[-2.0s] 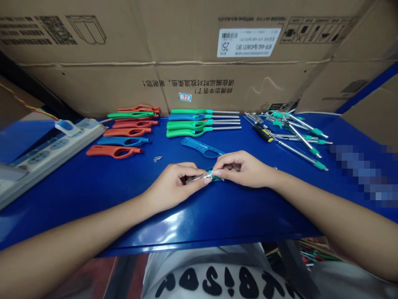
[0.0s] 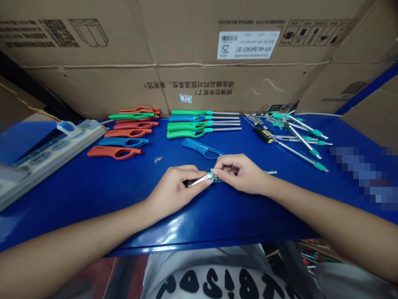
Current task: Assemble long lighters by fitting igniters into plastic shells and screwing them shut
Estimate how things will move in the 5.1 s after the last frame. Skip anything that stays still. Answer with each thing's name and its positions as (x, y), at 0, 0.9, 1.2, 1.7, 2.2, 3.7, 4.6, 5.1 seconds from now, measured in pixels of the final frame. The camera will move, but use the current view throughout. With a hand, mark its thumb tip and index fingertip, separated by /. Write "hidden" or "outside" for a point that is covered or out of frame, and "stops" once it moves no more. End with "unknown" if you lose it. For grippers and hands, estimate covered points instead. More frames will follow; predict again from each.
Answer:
left hand: (211, 181)/(214, 182) (210, 178)/(213, 178) (211, 178)/(214, 181) (210, 180)/(214, 178) (199, 183)/(196, 180) (197, 184)/(198, 187) (196, 188)/(198, 183) (202, 190)/(217, 181)
right hand: (208, 176)/(217, 179) (210, 173)/(215, 175) (209, 177)/(216, 179) (207, 174)/(216, 177) (216, 153)/(216, 164) (217, 187)/(203, 185) (219, 177)/(207, 173) (231, 177)/(226, 178)

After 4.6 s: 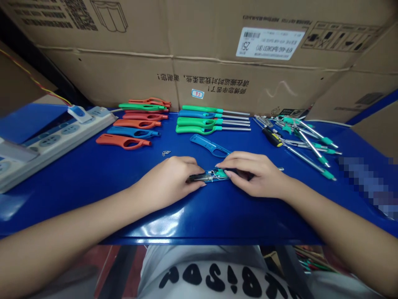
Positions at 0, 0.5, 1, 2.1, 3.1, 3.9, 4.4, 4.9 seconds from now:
long lighter body with metal wand: (216, 175) (223, 172) (224, 174) (223, 174) (225, 174) (223, 174) stops
blue plastic shell half: (210, 145) (210, 145) (210, 145) (210, 145) (210, 145) (225, 143) (218, 162) (216, 172)
left hand: (204, 184)/(206, 179) (211, 187)/(226, 180) (206, 185)/(224, 181) (209, 184)/(223, 178) (208, 182)/(222, 179) (212, 175)/(211, 171) (209, 171)/(216, 160) (208, 181)/(213, 171)
right hand: (229, 175)/(217, 170) (240, 177)/(235, 177) (238, 178)/(240, 180) (237, 176)/(238, 178) (240, 159)/(229, 157) (239, 149)/(242, 152) (233, 162)/(225, 152) (229, 181)/(224, 168)

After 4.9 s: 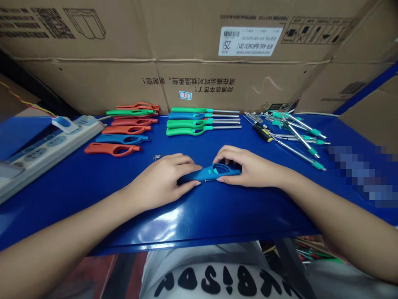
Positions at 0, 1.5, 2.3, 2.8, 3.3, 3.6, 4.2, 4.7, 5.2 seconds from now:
long lighter body with metal wand: (214, 177) (212, 166) (212, 166) (212, 168) (210, 170) (212, 155) (208, 152) (210, 164) (209, 168)
blue plastic shell half: (208, 173) (206, 164) (205, 164) (203, 167) (203, 170) (204, 156) (200, 154) (202, 164) (201, 168)
left hand: (199, 182)/(204, 171) (198, 173)/(200, 165) (200, 177)/(199, 162) (203, 179)/(204, 165) (205, 179)/(209, 166) (197, 168)/(201, 158) (193, 164)/(196, 150) (203, 167)/(201, 180) (200, 174)/(204, 172)
right hand: (220, 180)/(215, 168) (217, 169)/(216, 163) (225, 170)/(215, 158) (226, 168)/(218, 163) (218, 173)/(213, 170) (229, 157)/(224, 141) (246, 143)/(240, 141) (225, 160)/(223, 158) (225, 167)/(221, 163)

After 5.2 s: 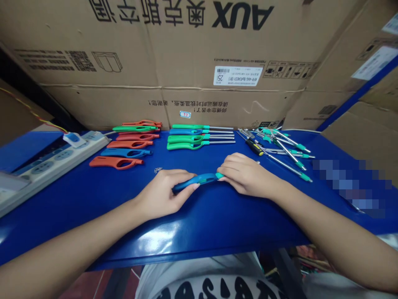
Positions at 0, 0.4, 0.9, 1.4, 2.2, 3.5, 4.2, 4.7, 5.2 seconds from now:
long lighter body with metal wand: (206, 179) (206, 183) (212, 182) (214, 182) (214, 186) (220, 183) (220, 183) (220, 183) (213, 184)
blue plastic shell half: (199, 179) (198, 183) (205, 182) (205, 184) (208, 188) (215, 184) (215, 184) (215, 184) (209, 186)
black and yellow screwdriver: (253, 146) (253, 146) (253, 146) (254, 144) (174, 153) (224, 146) (222, 151) (215, 152) (206, 156)
small metal screw: hidden hidden hidden hidden hidden (197, 171) (197, 179) (200, 185) (196, 186)
left hand: (198, 185)/(202, 183) (197, 191)/(201, 187) (202, 189)/(211, 173) (196, 193)/(203, 176) (198, 199)/(212, 187) (200, 184)/(200, 167) (199, 182)/(200, 182) (205, 191)/(205, 192) (205, 198)/(207, 179)
right hand: (220, 179)/(217, 175) (219, 180)/(216, 179) (221, 180)/(226, 179) (250, 151)/(258, 152) (182, 148)/(190, 147) (236, 125)/(240, 132) (230, 131)/(235, 135) (215, 161)/(215, 117) (204, 167)/(205, 134)

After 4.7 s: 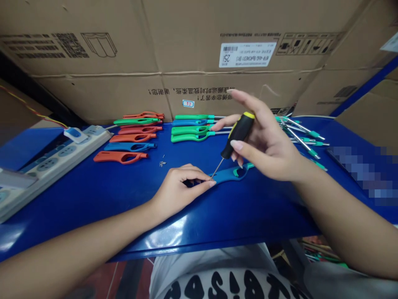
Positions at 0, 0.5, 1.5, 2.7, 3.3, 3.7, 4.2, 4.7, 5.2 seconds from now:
long lighter body with metal wand: (230, 174) (223, 176) (221, 178) (220, 178) (220, 178) (222, 177) stops
blue plastic shell half: (224, 175) (218, 178) stops
black and yellow screwdriver: (235, 139) (224, 143) (221, 148) (212, 146) (206, 149) (211, 149) (203, 152) (204, 151) (217, 148)
left hand: (215, 183)/(215, 184) (214, 191)/(216, 171) (212, 189)/(217, 174) (212, 189)/(213, 183) (212, 189)/(212, 185) stops
right hand: (229, 151)/(228, 99) (215, 158)/(217, 121) (213, 165)/(212, 127) (211, 158)/(203, 119) (193, 150)/(193, 131) (199, 142)/(199, 131) (205, 152)/(185, 129) (206, 150)/(185, 131) (204, 149)/(200, 129)

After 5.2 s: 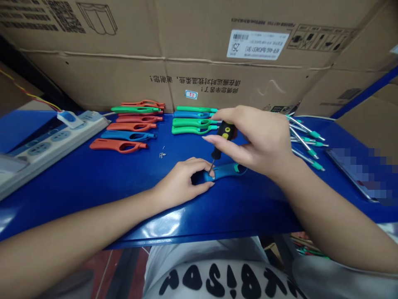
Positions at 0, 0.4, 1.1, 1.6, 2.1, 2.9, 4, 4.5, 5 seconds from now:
black and yellow screwdriver: (224, 138) (221, 135) (215, 137) (217, 138) (225, 138) (219, 140) (214, 141) (212, 147) (218, 143)
right hand: (209, 139)/(205, 119) (214, 135)/(206, 117) (219, 130)/(200, 113) (210, 137)/(202, 124) (209, 142)/(208, 129) (208, 146)/(201, 131) (221, 136)/(195, 117) (211, 143)/(193, 135) (211, 144)/(201, 130)

